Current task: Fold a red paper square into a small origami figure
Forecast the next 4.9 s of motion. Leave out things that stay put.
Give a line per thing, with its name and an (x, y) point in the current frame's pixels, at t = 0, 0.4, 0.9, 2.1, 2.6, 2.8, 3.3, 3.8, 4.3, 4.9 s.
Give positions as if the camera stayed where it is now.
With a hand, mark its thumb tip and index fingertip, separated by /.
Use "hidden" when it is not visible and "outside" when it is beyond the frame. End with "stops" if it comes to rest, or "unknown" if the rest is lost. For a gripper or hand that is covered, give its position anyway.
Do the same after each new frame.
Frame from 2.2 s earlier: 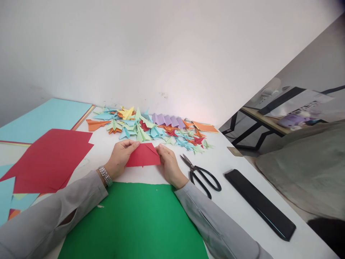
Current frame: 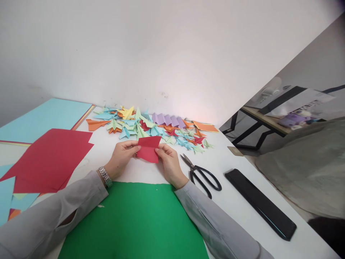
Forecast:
small folded red paper: (148, 149) (149, 148) (150, 150) (149, 145) (150, 145) (150, 146) (151, 159) (151, 160) stops
left hand: (143, 146)/(143, 144) (141, 146)/(144, 143) (142, 147)/(144, 144) (147, 148)/(146, 149) (144, 144)/(144, 148) (144, 144)/(144, 147) (150, 153)/(149, 158) (149, 154)/(148, 158) stops
right hand: (154, 148)/(154, 148) (156, 148)/(155, 147) (156, 148)/(156, 145) (149, 150)/(149, 152) (150, 149)/(149, 152) (149, 150)/(150, 153) (149, 152)/(150, 153) (146, 154)/(147, 155) (149, 152)/(151, 155) (150, 151)/(151, 155)

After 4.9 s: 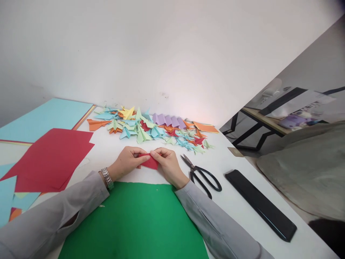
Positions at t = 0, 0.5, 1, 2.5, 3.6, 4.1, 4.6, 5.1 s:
small folded red paper: (150, 162) (149, 161) (150, 154) (148, 146) (147, 146) (148, 147) (148, 146) (151, 150)
left hand: (151, 156)/(149, 159) (150, 152)/(147, 162) (148, 150)/(145, 155) (147, 149)/(143, 152) (148, 149)/(144, 152) (144, 143)/(144, 151) (138, 139)/(140, 150) (141, 142)/(140, 147)
right hand: (151, 151)/(152, 156) (152, 151)/(152, 155) (152, 149)/(151, 150) (152, 148)/(155, 160) (153, 147)/(152, 159) (151, 149)/(152, 160) (150, 150)/(152, 162) (147, 154)/(146, 150)

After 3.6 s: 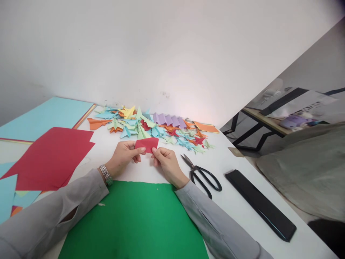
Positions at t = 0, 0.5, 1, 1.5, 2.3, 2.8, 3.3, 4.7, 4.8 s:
small folded red paper: (147, 145) (149, 147) (148, 146) (152, 149) (148, 155) (144, 156) (145, 157) (144, 165) (144, 165)
left hand: (148, 148)/(144, 152) (145, 143)/(144, 150) (138, 138)/(140, 149) (142, 141)/(141, 147) (138, 148)/(143, 144) (143, 149)/(143, 143) (143, 149)/(147, 145) (141, 155)/(143, 161) (141, 155)/(142, 161)
right hand: (153, 147)/(152, 159) (152, 148)/(153, 160) (150, 149)/(152, 161) (147, 154)/(146, 149) (153, 148)/(148, 149) (151, 151)/(151, 151) (153, 151)/(152, 145) (152, 155)/(149, 153) (152, 156)/(150, 153)

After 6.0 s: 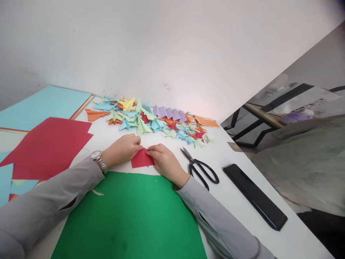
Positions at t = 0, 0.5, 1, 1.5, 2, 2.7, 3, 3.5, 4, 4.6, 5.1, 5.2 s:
right hand: (152, 154)/(144, 154) (153, 155)/(145, 156) (152, 156)/(143, 156) (152, 157)/(143, 158) (151, 158)/(143, 158) (151, 158)/(144, 158) (151, 157)/(144, 158) (153, 156)/(142, 156) (150, 160)/(143, 158) (155, 164)/(154, 168) (160, 164)/(159, 168) (159, 165)/(158, 167)

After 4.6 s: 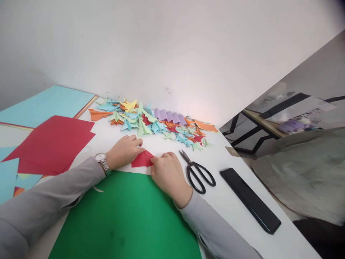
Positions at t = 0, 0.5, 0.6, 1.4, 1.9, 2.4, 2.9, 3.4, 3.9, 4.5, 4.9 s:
small folded red paper: (143, 159) (144, 159) (146, 159) (144, 155) (141, 161) (141, 158) (139, 164) (136, 163) (137, 164) stops
left hand: (139, 151)/(140, 152) (138, 149)/(140, 152) (141, 153)/(140, 154) (144, 154)/(148, 147) (144, 155)/(146, 151) (145, 142)/(138, 152) (146, 151)/(139, 158) (146, 151)/(137, 156) (149, 151)/(135, 155) (148, 155)/(137, 158) (148, 149)/(134, 153)
right hand: (154, 165)/(153, 169) (159, 165)/(158, 168) (159, 165)/(158, 168) (150, 155)/(149, 152) (151, 153)/(148, 153) (155, 148)/(150, 148) (145, 152)/(146, 159) (142, 156)/(146, 163) (140, 158)/(147, 164) (141, 158)/(152, 165) (140, 158)/(150, 165)

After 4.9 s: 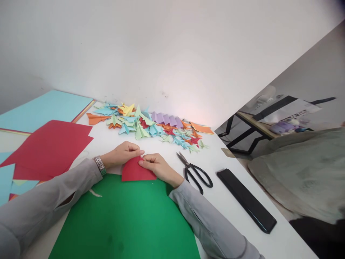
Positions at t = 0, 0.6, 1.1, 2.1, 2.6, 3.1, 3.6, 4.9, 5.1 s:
small folded red paper: (136, 170) (139, 173) (135, 166) (135, 166) (139, 157) (138, 161) (140, 163) (142, 155) (142, 155)
left hand: (146, 152)/(133, 157) (148, 160)/(136, 164) (145, 155)/(138, 159) (144, 156)/(136, 159) (146, 152)/(141, 154) (145, 159)/(140, 159) (147, 163)/(140, 164) (146, 146)/(145, 148) (144, 146)/(142, 147)
right hand: (138, 161)/(148, 168) (138, 163)/(151, 169) (139, 160)/(152, 169) (145, 152)/(151, 168) (146, 151)/(146, 160) (141, 155)/(149, 165) (144, 151)/(147, 165) (146, 148)/(149, 155) (146, 149)/(149, 148)

